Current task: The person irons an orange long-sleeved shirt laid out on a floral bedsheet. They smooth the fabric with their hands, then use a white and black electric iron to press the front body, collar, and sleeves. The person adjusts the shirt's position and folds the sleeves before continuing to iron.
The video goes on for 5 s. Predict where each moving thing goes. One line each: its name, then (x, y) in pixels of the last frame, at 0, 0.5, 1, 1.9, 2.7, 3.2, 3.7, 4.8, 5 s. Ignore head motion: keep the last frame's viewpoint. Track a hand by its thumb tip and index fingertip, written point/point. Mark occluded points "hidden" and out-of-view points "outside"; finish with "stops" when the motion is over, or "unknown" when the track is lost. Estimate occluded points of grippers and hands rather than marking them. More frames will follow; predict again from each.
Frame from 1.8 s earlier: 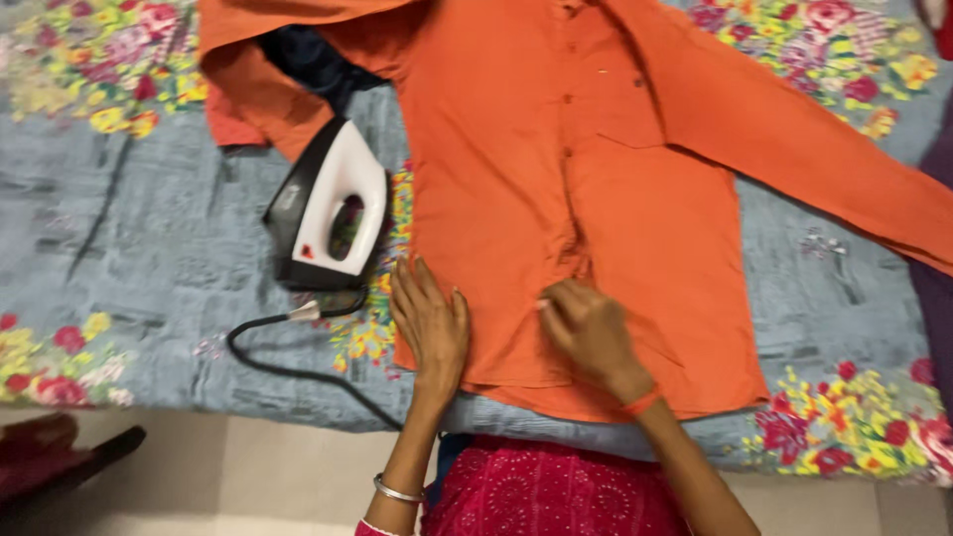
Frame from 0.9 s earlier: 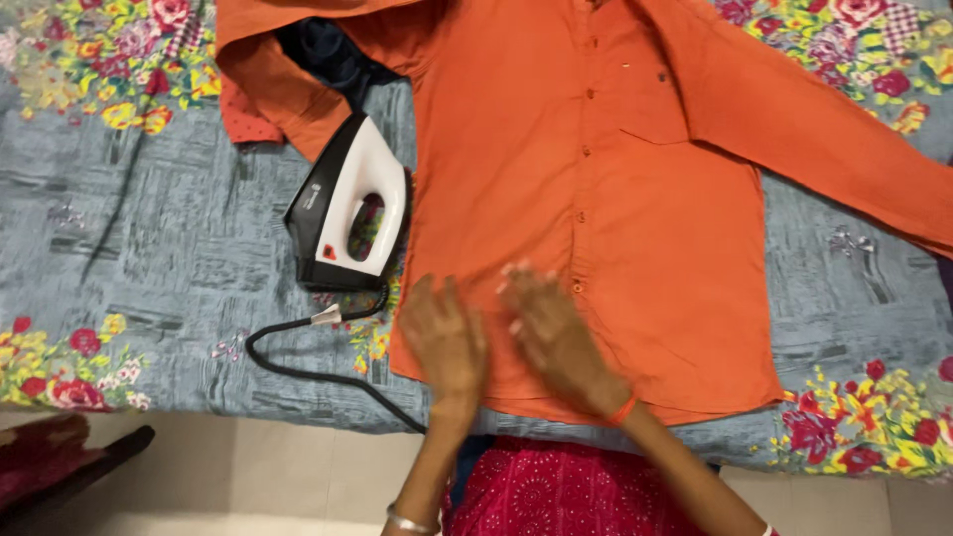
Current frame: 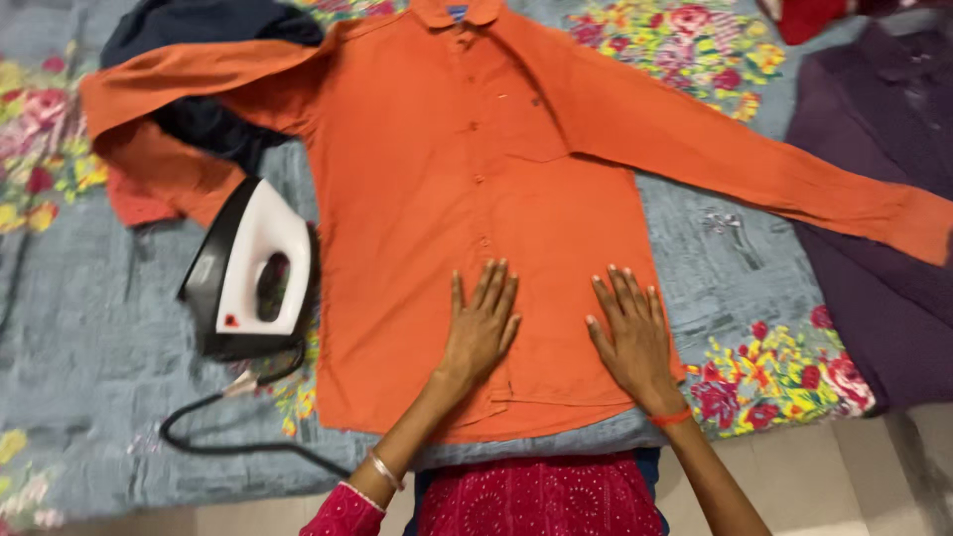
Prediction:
orange long-sleeved shirt: (479, 180) (459, 179) (450, 178) (479, 188) (485, 187) (472, 213) (466, 224) (475, 230) (478, 214)
left hand: (521, 315)/(513, 271) (668, 255)/(671, 219) (662, 255)/(667, 227) (520, 243)/(521, 227) (559, 173)/(565, 160) (540, 101)/(546, 75) (567, 93)/(564, 55) (540, 66)/(538, 34) (562, 82)/(561, 50)
right hand: (592, 317)/(602, 275) (845, 218)/(869, 208) (860, 219)/(903, 223) (567, 289)/(567, 270) (706, 158)/(730, 181) (678, 70)/(690, 71) (670, 54)/(685, 47) (607, 39)/(613, 27) (627, 68)/(640, 39)

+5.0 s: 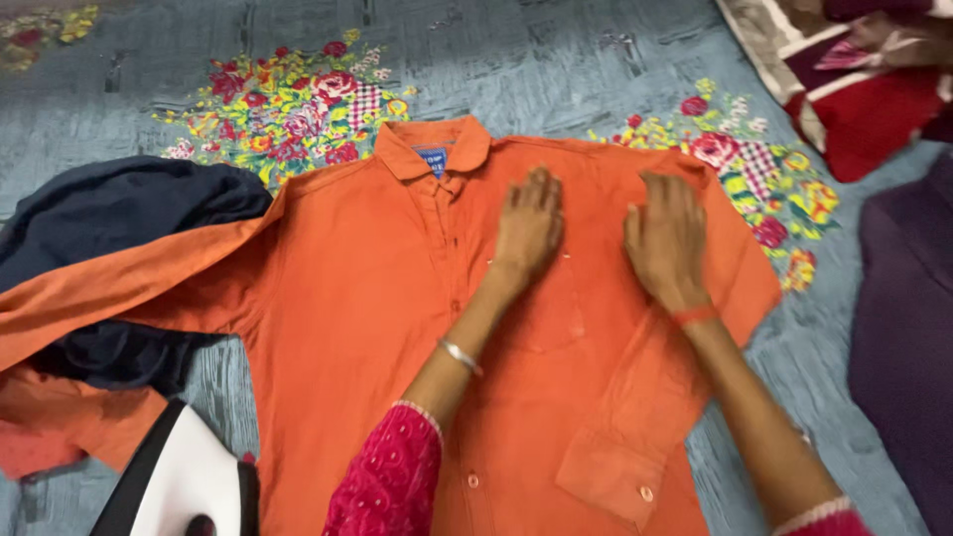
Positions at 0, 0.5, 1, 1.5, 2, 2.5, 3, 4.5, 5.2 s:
orange long-sleeved shirt: (465, 390) (466, 363) (472, 406) (465, 397) (469, 418) (475, 381) (456, 383) (454, 385) (472, 364)
left hand: (557, 214)/(554, 177) (655, 340)/(651, 325) (618, 470)/(622, 444) (559, 489)/(554, 445) (508, 499)/(513, 470) (479, 451)/(455, 460) (545, 205)/(523, 209) (546, 210)/(526, 220) (536, 265)/(522, 258)
right hand: (637, 213)/(651, 181) (693, 420)/(718, 396) outside/(725, 469) outside/(646, 493) outside/(611, 521) (595, 502)/(604, 456) (617, 261)/(626, 252) (673, 272)/(687, 260) (673, 317)/(683, 307)

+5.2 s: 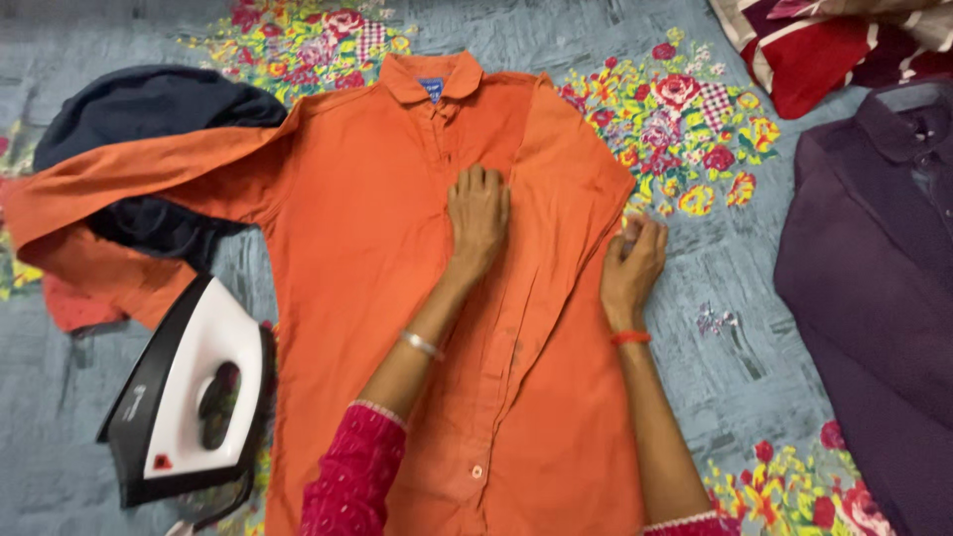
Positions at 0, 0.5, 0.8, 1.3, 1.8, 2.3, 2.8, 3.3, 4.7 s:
left hand: (507, 192)/(496, 187) (483, 251)/(476, 256) (484, 282)/(470, 283) (443, 304)/(437, 313) (442, 328)/(432, 337) (446, 349)/(424, 361) (445, 338)/(433, 331) (484, 264)/(475, 266) (466, 255)/(463, 265)
right hand: (618, 234)/(627, 225) (582, 276)/(591, 283) (570, 299)/(580, 312) (545, 330)/(556, 333) (524, 349)/(539, 353) (520, 367)/(534, 371) (536, 357)/(551, 339) (517, 312)/(547, 276) (518, 313)/(546, 278)

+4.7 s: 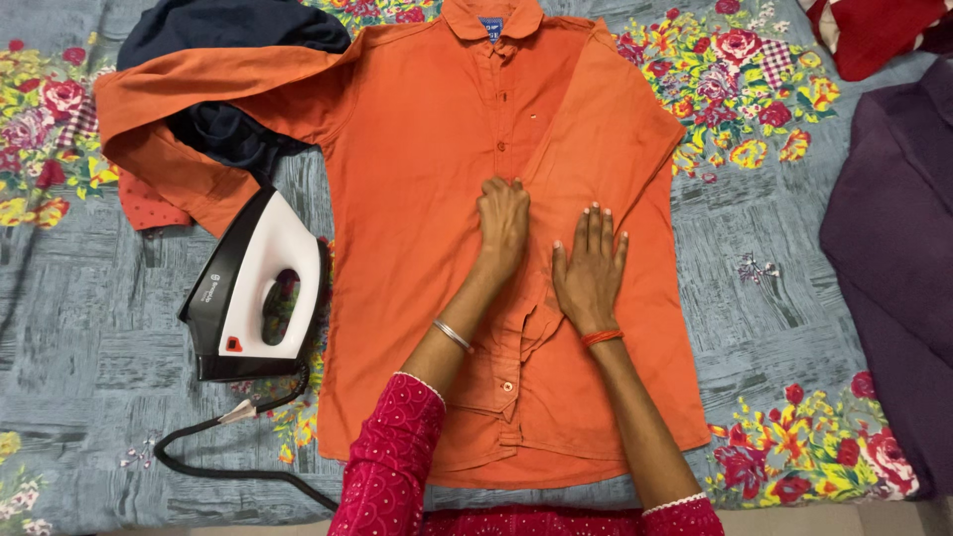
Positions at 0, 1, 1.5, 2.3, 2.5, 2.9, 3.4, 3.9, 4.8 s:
orange long-sleeved shirt: (500, 216) (495, 221) (495, 217) (494, 218) (495, 218) (495, 218) (492, 220) (482, 226) (502, 216)
left hand: (509, 188)/(504, 199) (530, 157)/(519, 160) (533, 151)/(522, 154) (529, 148)/(523, 154) (531, 147)/(527, 152) (521, 152)/(521, 145) (528, 155)/(529, 140) (533, 158)/(549, 133) (555, 187)/(549, 151)
right hand: (558, 243)/(589, 211) (574, 176)/(613, 151) (576, 177)/(614, 151) (576, 179)/(614, 153) (576, 178)/(615, 152) (577, 178)/(615, 152) (574, 178)/(614, 151) (588, 188)/(623, 160) (564, 201)/(591, 170)

